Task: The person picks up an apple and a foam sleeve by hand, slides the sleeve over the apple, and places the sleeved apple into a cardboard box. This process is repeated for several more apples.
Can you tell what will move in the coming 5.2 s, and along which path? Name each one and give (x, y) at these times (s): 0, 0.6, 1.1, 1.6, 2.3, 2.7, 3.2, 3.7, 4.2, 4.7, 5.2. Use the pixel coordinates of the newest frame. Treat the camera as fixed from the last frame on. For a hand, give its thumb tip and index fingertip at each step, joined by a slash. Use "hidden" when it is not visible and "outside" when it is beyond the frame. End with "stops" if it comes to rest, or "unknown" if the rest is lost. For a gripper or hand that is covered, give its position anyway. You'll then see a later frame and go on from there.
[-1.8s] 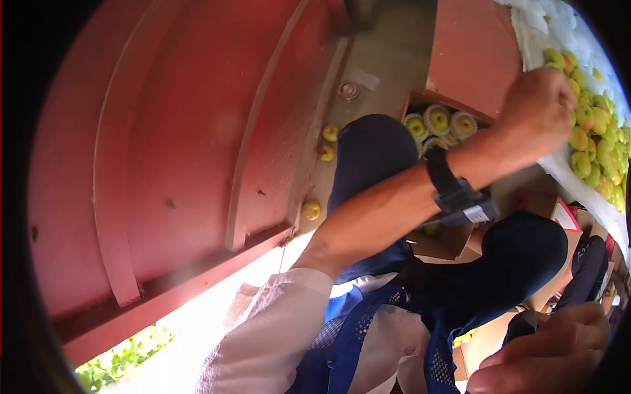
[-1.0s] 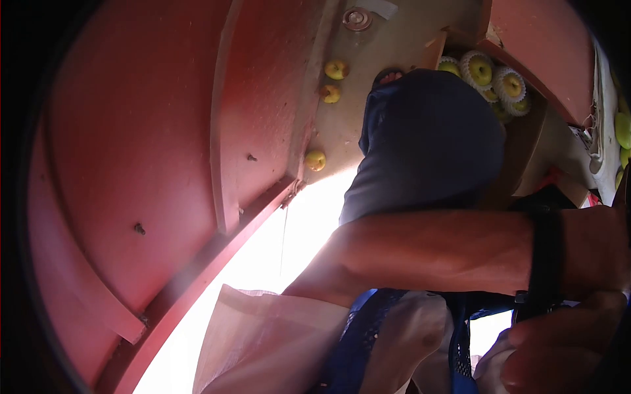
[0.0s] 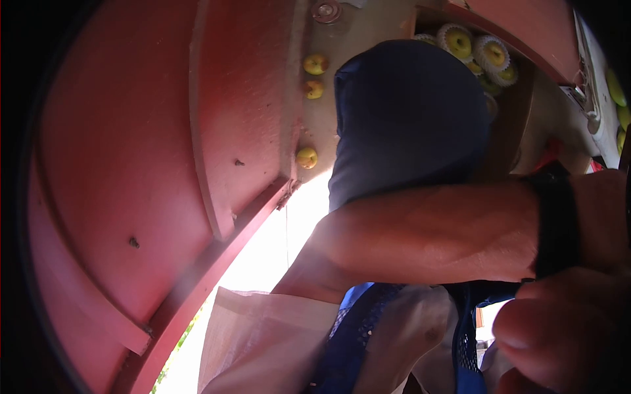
white foam net sleeve: hidden hidden hidden hidden hidden hidden hidden hidden (546, 232) (566, 254) hidden
left hand: (620, 235)/(627, 216) (622, 226)/(630, 202) unknown
right hand: (473, 352)/(502, 351) (486, 379)/(519, 382) unknown

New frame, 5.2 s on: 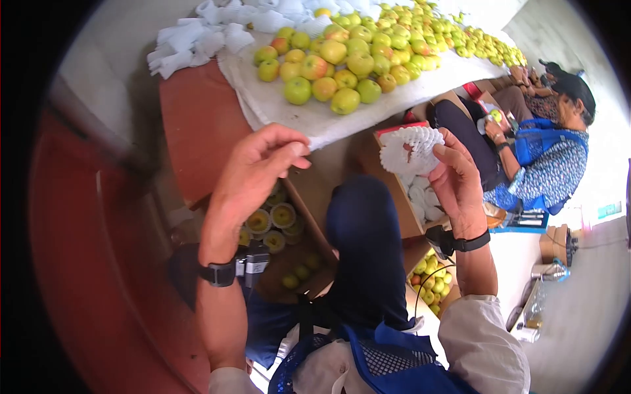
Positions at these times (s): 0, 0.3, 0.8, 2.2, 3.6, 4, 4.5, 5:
white foam net sleeve: (410, 151) (318, 143) (315, 144) (325, 164) (305, 139) (318, 140) (319, 140) (320, 176)
left hand: (297, 143)/(304, 144) (276, 126)/(302, 127) (267, 127)/(294, 130) (298, 138)/(317, 143) (304, 142)/(301, 145) (317, 162)/(309, 149) (296, 132)/(297, 125) (285, 132)/(314, 150)
right hand: (439, 147)/(430, 133) (348, 115)/(324, 112) (334, 115)/(315, 107) (340, 132)/(315, 126) (339, 134)/(329, 147) (336, 141)/(333, 144) (353, 135)/(342, 132) (351, 152)/(328, 154)

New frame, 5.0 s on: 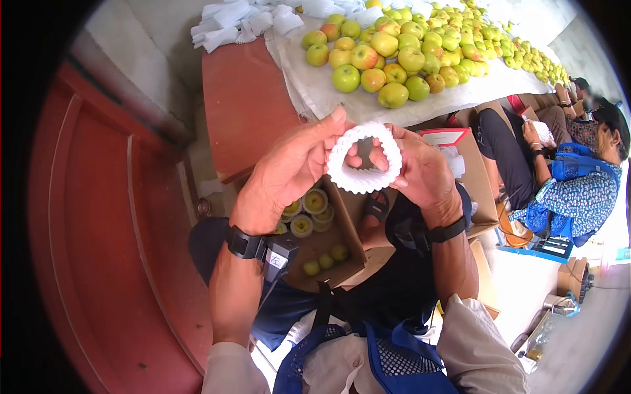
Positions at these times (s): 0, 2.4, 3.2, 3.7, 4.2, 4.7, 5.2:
white foam net sleeve: (364, 158) hidden (240, 98) (283, 109) (300, 111) (305, 110) (316, 113)
yellow-green apple: (312, 267) (292, 269) (301, 149) (342, 88) (361, 87) (351, 96) (350, 104)
right hand: (398, 139)/(375, 138) (298, 273)/(296, 262) (333, 152)/(309, 140) (369, 105)/(333, 82) (378, 106)/(339, 78) (354, 124)/(336, 82) (335, 146)/(346, 81)

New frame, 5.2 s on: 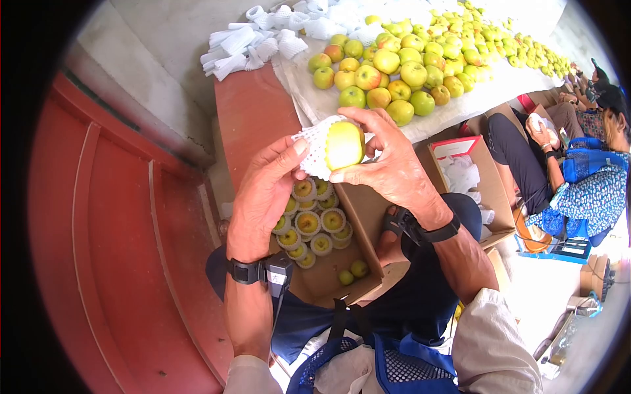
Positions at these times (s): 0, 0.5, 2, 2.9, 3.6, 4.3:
white foam net sleeve: (317, 148) (336, 148) (337, 147) (345, 145) (342, 195) (263, 260)
yellow-green apple: (340, 146) (351, 149) (346, 152) (346, 144) (344, 194) (265, 260)
left hand: (296, 146)/(312, 141) (307, 149)/(321, 141) (337, 157)/(320, 139) (315, 140)/(316, 140) (330, 165)/(324, 158) (243, 155)/(249, 151)
right hand: (338, 177)/(343, 113) (332, 188)/(340, 119) (336, 168)/(344, 124) (345, 165)/(352, 126) (334, 199)/(331, 138) (323, 208)/(314, 176)

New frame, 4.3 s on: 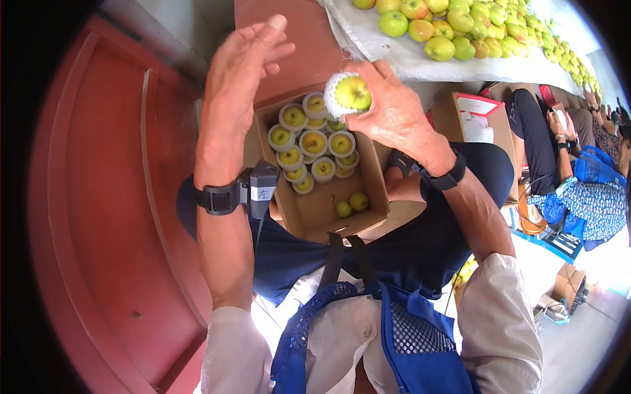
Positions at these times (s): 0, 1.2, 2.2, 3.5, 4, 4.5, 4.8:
white foam net sleeve: (346, 96) (337, 128) stops
yellow-green apple: (351, 95) (338, 127) stops
left hand: (282, 21)/(280, 31) (227, 1)/(245, 10) outside/(249, 10) outside/(263, 4) outside stops
right hand: (353, 114)/(352, 74) (342, 136)/(341, 118) (346, 131)/(344, 115) (341, 213)/(338, 210) (338, 219)/(336, 214) (336, 210)/(336, 207) (335, 212)/(335, 209)

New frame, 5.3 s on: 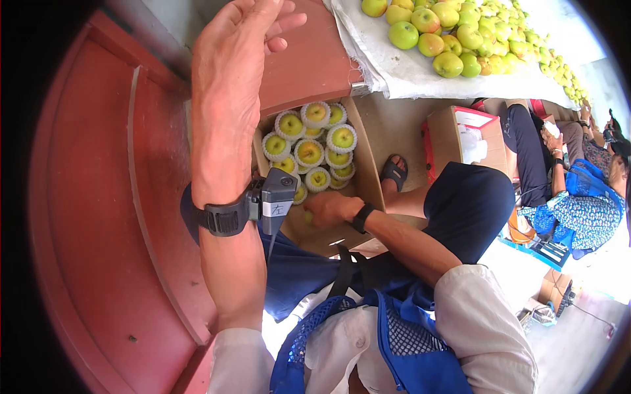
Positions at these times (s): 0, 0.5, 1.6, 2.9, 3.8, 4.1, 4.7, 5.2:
small green apple: (311, 216) hidden (605, 95) hidden (421, 31) (436, 54) (448, 64) hidden
white foam net sleeve: hidden hidden hidden (483, 194) (495, 180) (505, 175) (538, 144) (469, 66)
left hand: outside (322, 9)/(331, 10) (414, 42)/(413, 41) unknown
right hand: (315, 222)/(313, 211) (366, 109)/(341, 98) (495, 65)/(466, 55) (491, 197)/(491, 193) (497, 192)/(493, 187) (512, 196)/(507, 185) (547, 192)/(541, 162) (511, 146)/(498, 98)

